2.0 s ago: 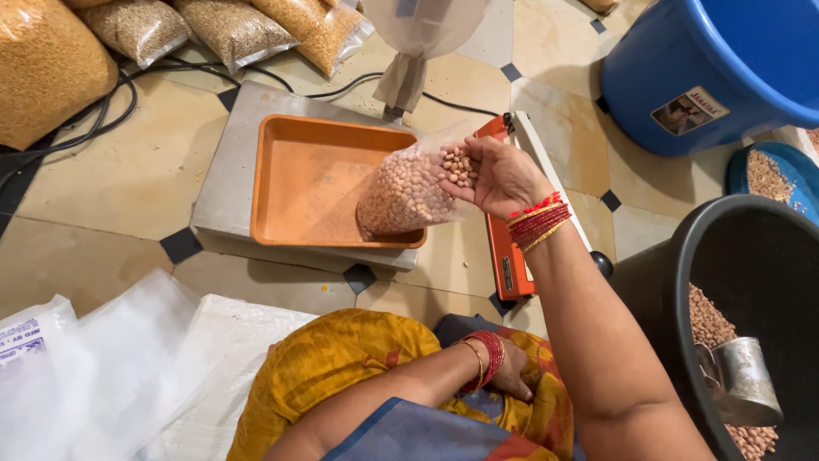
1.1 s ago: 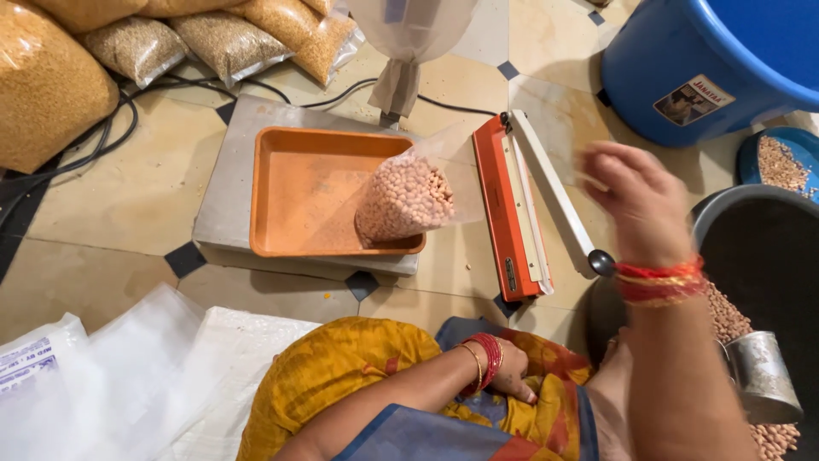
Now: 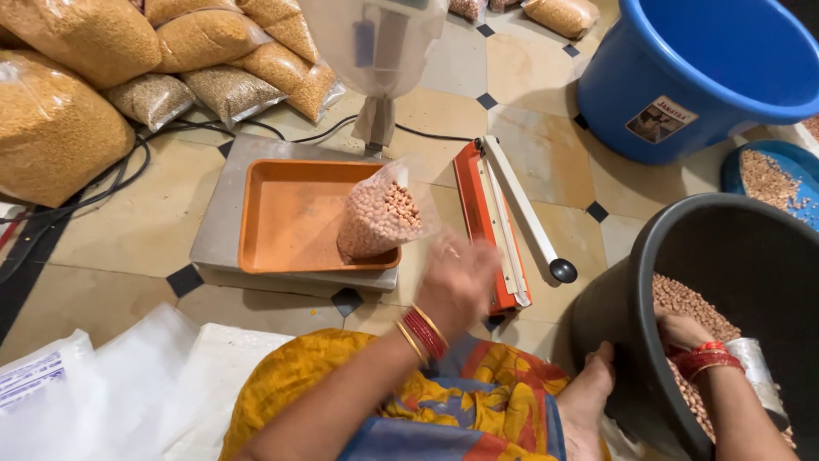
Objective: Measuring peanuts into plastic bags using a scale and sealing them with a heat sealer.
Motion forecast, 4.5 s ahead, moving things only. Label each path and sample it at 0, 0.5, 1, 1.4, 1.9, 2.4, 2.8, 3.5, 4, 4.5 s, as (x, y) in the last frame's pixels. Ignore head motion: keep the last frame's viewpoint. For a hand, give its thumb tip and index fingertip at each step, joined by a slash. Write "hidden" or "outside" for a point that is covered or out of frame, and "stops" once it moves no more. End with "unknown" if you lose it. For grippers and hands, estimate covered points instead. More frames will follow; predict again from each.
clear plastic bag of peanuts: (380, 215) (399, 212) (386, 205) (378, 204) (359, 200) (364, 204) (366, 208) (361, 204) (347, 205) (361, 195)
left hand: (481, 267)/(490, 246) (372, 195)/(381, 178) (396, 239)/(385, 231) (384, 243)/(381, 234) (337, 184)/(336, 170) (364, 195)/(360, 185) (354, 224)/(356, 167) (341, 203)/(346, 155) (303, 179)/(303, 146) (344, 194)/(341, 152)
right hand: (650, 315)/(631, 314) (669, 283)/(667, 297) (496, 193)/(500, 212) (370, 177)/(370, 179) (673, 275)/(666, 289) (640, 314)/(629, 323) (669, 243)/(658, 254) (446, 189)/(439, 189) (673, 324)/(671, 337) (656, 308)/(664, 297)

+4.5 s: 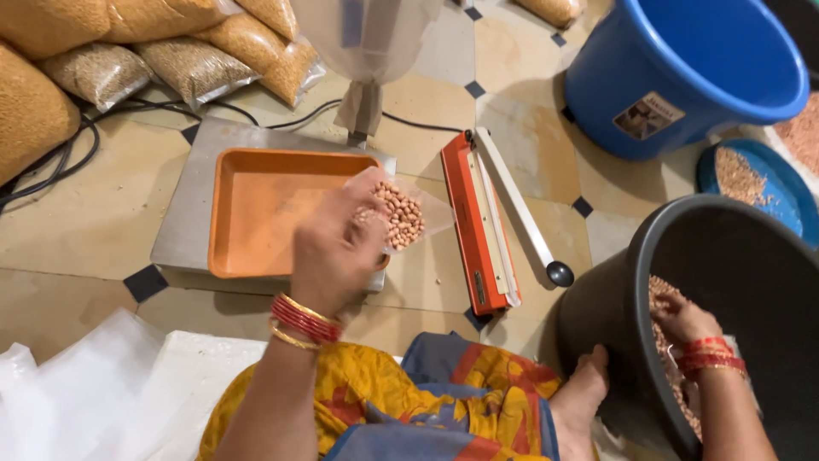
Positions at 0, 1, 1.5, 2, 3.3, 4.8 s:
clear plastic bag of peanuts: (394, 215) (404, 216) (402, 212) (400, 208) (527, 267) (464, 272)
left hand: (374, 213)/(372, 169) (407, 250)/(402, 255) (420, 256)/(408, 255) (407, 253)/(404, 251) (527, 231)/(503, 229) (433, 222)/(435, 232)
right hand: (652, 312)/(659, 300) (624, 281)/(619, 277) (456, 290)/(453, 288) (470, 263)/(466, 243) (526, 256)/(500, 247) (513, 266)/(508, 279)

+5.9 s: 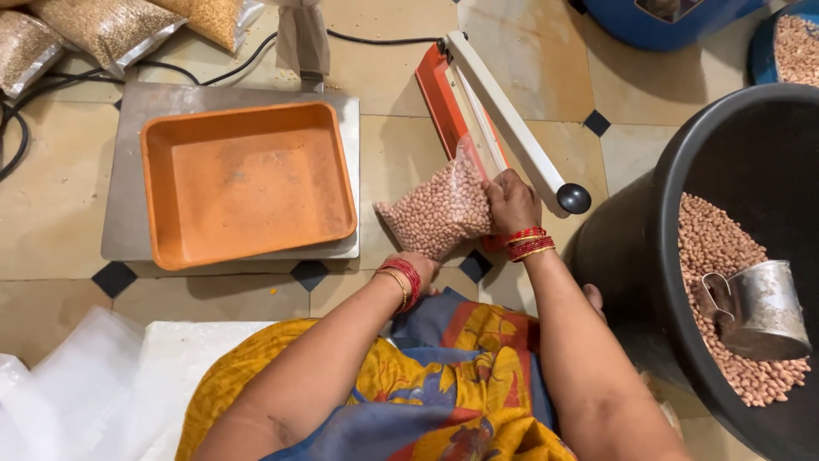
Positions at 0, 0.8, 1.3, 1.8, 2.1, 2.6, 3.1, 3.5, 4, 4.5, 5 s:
clear plastic bag of peanuts: (442, 209) (440, 185) (440, 181) (441, 181) (438, 181) (440, 182) (437, 184) (439, 179) (441, 175) (438, 170) (455, 208)
orange heat sealer with white lever: (471, 128) (471, 128) (471, 128) (480, 134) (477, 133) (476, 136) (475, 136) (477, 137) (485, 141) stops
left hand: (440, 298)/(435, 274) (426, 253)/(425, 241) (427, 255)/(424, 234) (426, 255)/(426, 233) (428, 250)/(426, 233) (437, 248)/(428, 227) (439, 243)/(426, 215) (431, 231)/(420, 208) (430, 224)/(416, 206) (427, 214)/(415, 194) (435, 213)/(419, 181)
right hand: (486, 182)/(497, 188) (506, 160)/(507, 164) (522, 161)/(509, 163) (544, 166)/(541, 176) (536, 172)/(530, 187) (539, 170)/(532, 185) (543, 170)/(535, 185) (590, 154)/(567, 157) (458, 198)/(465, 182) (486, 180)/(473, 204) (481, 214)/(482, 229)

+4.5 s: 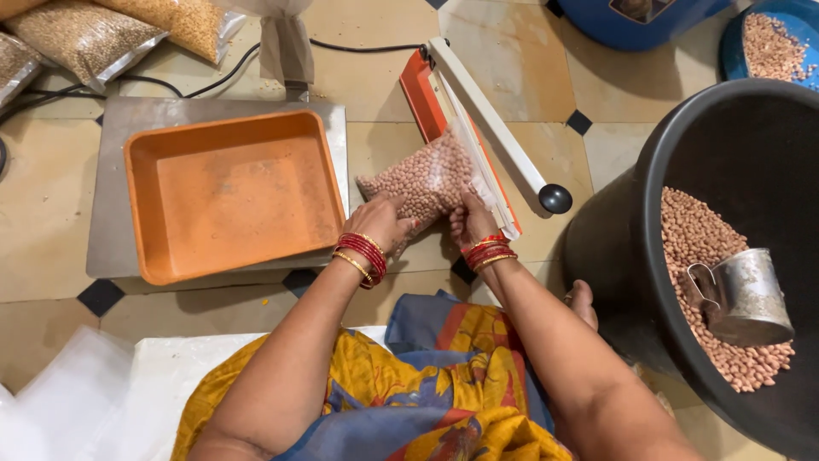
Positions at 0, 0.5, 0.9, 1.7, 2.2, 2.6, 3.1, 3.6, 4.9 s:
clear plastic bag of peanuts: (425, 179) (440, 214) (443, 369) hidden hidden hidden hidden hidden hidden
black tub of peanuts: (724, 256) (724, 256) (724, 256) (724, 256) (724, 256) (762, 297) outside outside outside
left hand: (414, 222)/(402, 203) (421, 220)/(406, 190) (413, 366)/(443, 322) unknown
right hand: (472, 188)/(461, 212) (466, 219)/(468, 234) (505, 271)/(490, 279) unknown

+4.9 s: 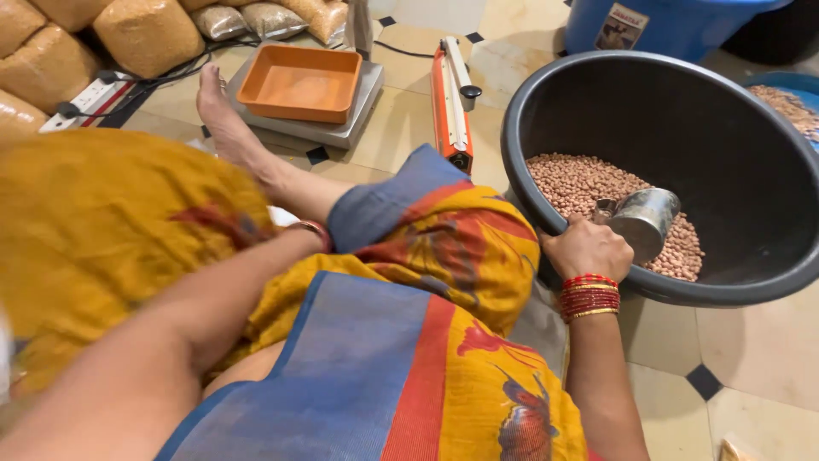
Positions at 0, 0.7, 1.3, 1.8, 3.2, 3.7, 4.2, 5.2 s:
black tub of peanuts: (663, 179) (627, 153) (597, 157) (558, 155) (619, 181) stops
clear plastic bag: hidden hidden hidden hidden (135, 184) (167, 220) (306, 96) (376, 127)
left hand: (331, 254)/(322, 247) (346, 172)/(337, 179) (272, 242)/(258, 254) (311, 223)/(307, 233) (207, 182)/(202, 173) (192, 245)/(189, 245) (322, 121)/(322, 109) (374, 125)/(361, 131)
right hand: (537, 232)/(570, 231) (531, 229)/(570, 213) (514, 223)/(534, 200) (463, 191)/(498, 201) (411, 196)/(421, 156) (334, 218)/(341, 210) (333, 113)/(339, 107) (395, 113)/(393, 124)

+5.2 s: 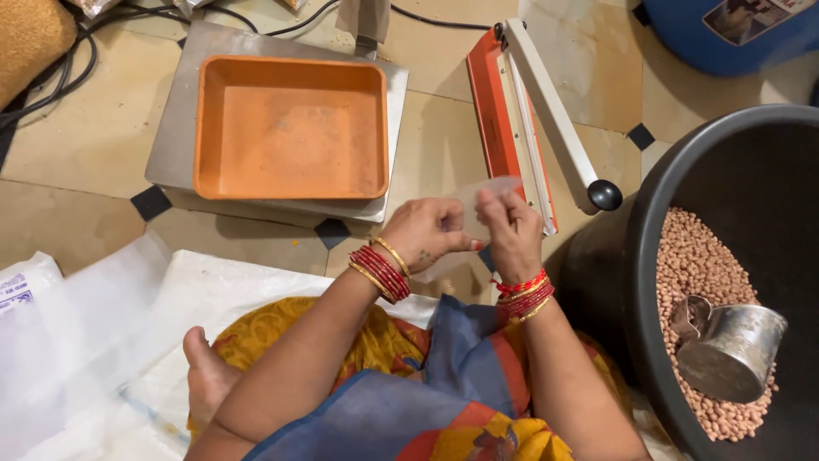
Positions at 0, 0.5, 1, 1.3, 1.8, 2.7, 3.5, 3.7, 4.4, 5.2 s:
steel measuring mug: (729, 351) (729, 351) (729, 349) (729, 349) (794, 343) (784, 295) (799, 252) (807, 259) (496, 237) (764, 285)
clear plastic bag: (467, 224) (465, 189) (495, 179) (489, 211) (487, 231) (483, 232) (484, 226) (486, 224) (454, 219) (468, 220)
left hand: (475, 238)/(445, 233) (476, 245)/(490, 234) (460, 230)/(481, 202) (458, 227)/(474, 205) (451, 230)/(483, 196) (453, 224)/(478, 196) (451, 221)/(475, 190) (452, 221)/(474, 191) (474, 235)/(491, 191) (456, 224)/(462, 161)
right hand: (493, 198)/(485, 207) (520, 188)/(534, 171) (717, 237)/(734, 221) (708, 282)/(710, 283) (688, 300)/(711, 309) (734, 292)/(740, 289) outside outside (493, 244)/(517, 228) (771, 273)/(802, 278)

